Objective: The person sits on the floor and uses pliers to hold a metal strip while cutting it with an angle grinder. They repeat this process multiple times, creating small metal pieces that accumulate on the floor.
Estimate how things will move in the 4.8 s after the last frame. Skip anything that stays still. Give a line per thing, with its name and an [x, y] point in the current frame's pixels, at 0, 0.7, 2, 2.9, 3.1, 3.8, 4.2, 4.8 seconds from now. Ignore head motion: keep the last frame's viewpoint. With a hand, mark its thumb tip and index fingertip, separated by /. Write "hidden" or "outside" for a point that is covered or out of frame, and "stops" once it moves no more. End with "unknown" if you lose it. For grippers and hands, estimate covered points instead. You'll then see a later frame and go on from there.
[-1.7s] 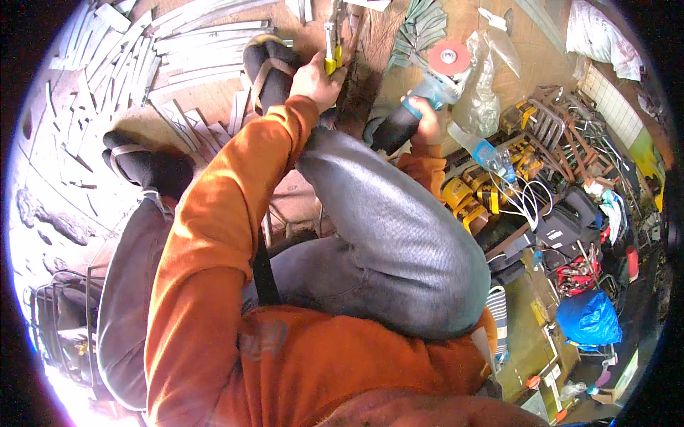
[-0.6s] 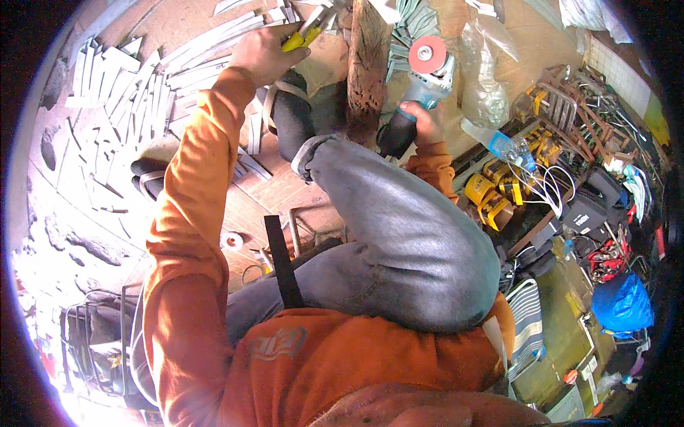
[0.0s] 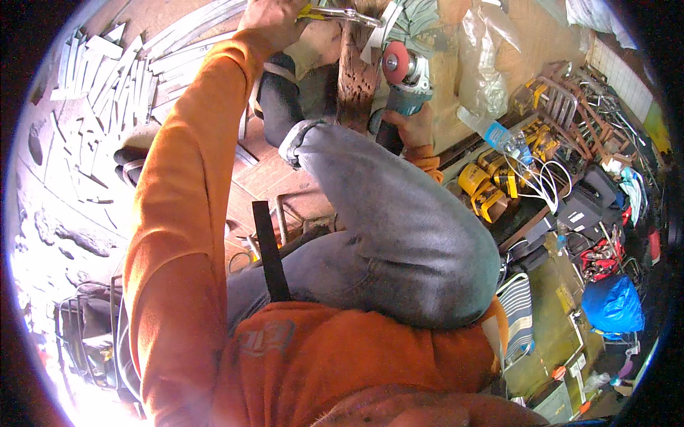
angle grinder with red disc: [406, 96] [413, 80] [422, 84] [423, 68] stops
yellow-handled locking pliers: [333, 14] [312, 9] [327, 8] stops
flat metal strip: [381, 33] [365, 20] [382, 16] stops
left hand: [304, 23]/[300, 6] [297, 17]/outside [313, 19]/outside stops
right hand: [382, 111]/[397, 90] [390, 96]/[406, 76] [401, 101]/[408, 88] [402, 84]/[410, 67] [402, 84]/[410, 67] [401, 80]/[411, 63] stops

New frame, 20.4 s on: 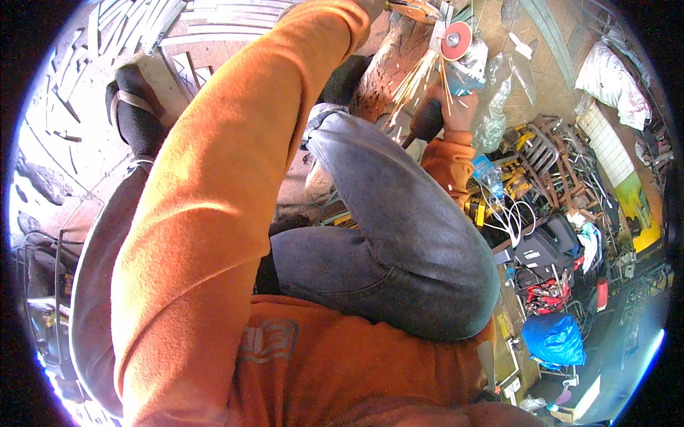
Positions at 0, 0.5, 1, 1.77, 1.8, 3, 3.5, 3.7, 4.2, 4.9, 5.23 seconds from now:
right hand: [431, 83]/[445, 74] [434, 85]/[445, 76] [440, 74]/[456, 62] [429, 94]/[441, 87] [429, 94]/[441, 86] [440, 86]/[448, 77] [439, 82]/[453, 69] [440, 82]/[451, 71] [438, 87]/[448, 77] [440, 82]/[451, 72] [442, 80]/[453, 70]

